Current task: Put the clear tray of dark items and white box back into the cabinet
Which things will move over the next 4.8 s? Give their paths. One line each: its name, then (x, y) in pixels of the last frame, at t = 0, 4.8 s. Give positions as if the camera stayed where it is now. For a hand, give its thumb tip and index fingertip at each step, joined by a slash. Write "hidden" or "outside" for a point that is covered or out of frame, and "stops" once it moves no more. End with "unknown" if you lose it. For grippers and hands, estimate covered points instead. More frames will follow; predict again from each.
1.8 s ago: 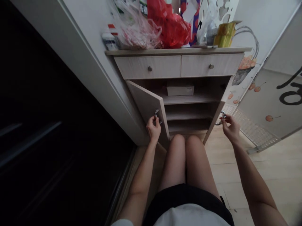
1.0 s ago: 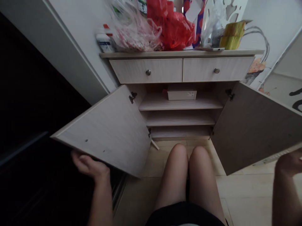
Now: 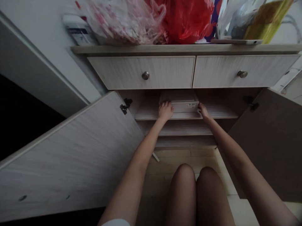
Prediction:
white plastic box: (179, 103) (155, 106)
left hand: (173, 106)/(171, 102) (160, 106)/(157, 103)

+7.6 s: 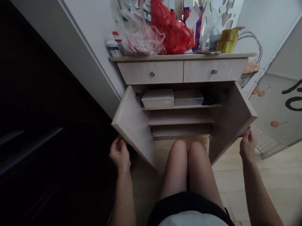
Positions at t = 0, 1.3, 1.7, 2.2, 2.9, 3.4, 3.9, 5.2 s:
light wood cabinet door: (136, 129) (160, 110) (159, 110) (159, 110) (159, 111) (159, 111) (159, 111) (153, 118)
light wood cabinet door: (229, 122) (206, 108) (205, 108) (205, 108) (206, 109) (206, 109) (206, 109) (215, 112)
left hand: (122, 139)/(120, 137) (179, 102)/(179, 102) (179, 101)/(179, 101) (179, 101)/(178, 100) (171, 105)/(174, 116) (174, 102)/(177, 113) (176, 102)/(179, 113) (159, 124)/(159, 123)
right hand: (242, 131)/(236, 129) (186, 100)/(186, 102) (185, 98)/(185, 101) (184, 98)/(187, 101) (194, 102)/(194, 113) (192, 102)/(191, 112) (191, 101)/(190, 109) (213, 122)/(211, 123)

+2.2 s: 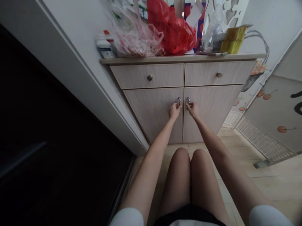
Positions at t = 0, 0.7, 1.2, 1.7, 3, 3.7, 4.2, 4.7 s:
light wood cabinet door: (158, 116) (159, 119) (159, 119) (159, 119) (152, 127) (125, 141) (115, 142) (112, 136)
light wood cabinet door: (209, 114) (211, 117) (211, 117) (211, 117) (220, 120) (245, 130) (250, 129) (255, 128)
left hand: (180, 106)/(179, 105) (172, 113)/(175, 124) (175, 109)/(179, 121) (177, 108)/(180, 119) (159, 135)/(159, 133) (105, 157)/(103, 154) (86, 157)/(86, 157) (106, 150)/(106, 144)
right hand: (186, 103)/(189, 106) (198, 109)/(197, 121) (195, 109)/(193, 119) (194, 107)/(192, 115) (220, 133)/(217, 132) (270, 148)/(269, 148) unknown

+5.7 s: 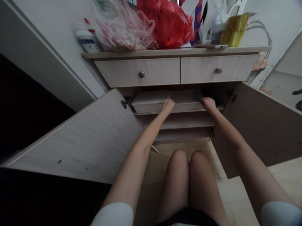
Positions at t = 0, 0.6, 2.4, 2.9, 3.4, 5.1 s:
clear plastic tray: (187, 102) (192, 129) (189, 145) stops
navy blue folded umbrella: hidden hidden (204, 99) (197, 111) (190, 139) (189, 137)
dark plaid folded umbrella: hidden hidden hidden (209, 101) (209, 101) (203, 112)
left hand: (173, 105)/(175, 107) (171, 137)/(173, 136) (167, 143)/(169, 140) unknown
right hand: (202, 102)/(202, 103) (212, 134)/(213, 136) (203, 108)/(205, 102) (209, 116)/(210, 113) (204, 140)/(201, 136) (213, 115)/(215, 116)

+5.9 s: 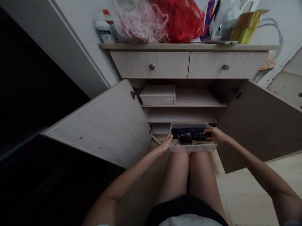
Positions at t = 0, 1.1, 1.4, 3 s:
dark patterned folded umbrella: (218, 94) (217, 96) (213, 98) (193, 143)
left hand: (173, 134)/(174, 133) (173, 133)/(173, 132) (173, 134)/(174, 131) (167, 110)/(165, 109)
right hand: (206, 138)/(202, 135) (213, 103)/(220, 100) (217, 102)/(219, 102) (210, 131)/(203, 135)

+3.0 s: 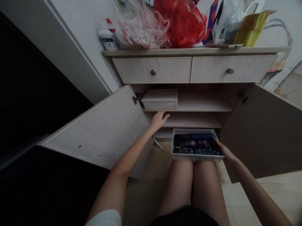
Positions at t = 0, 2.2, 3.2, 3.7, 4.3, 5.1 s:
white plastic box: (160, 100) (163, 122) (186, 126) (189, 117) (189, 104) (187, 99)
left hand: (169, 116)/(168, 114) (139, 121)/(145, 124) (162, 125)/(166, 126) (175, 130)/(171, 120) (177, 110)/(173, 105) (176, 103)/(179, 97)

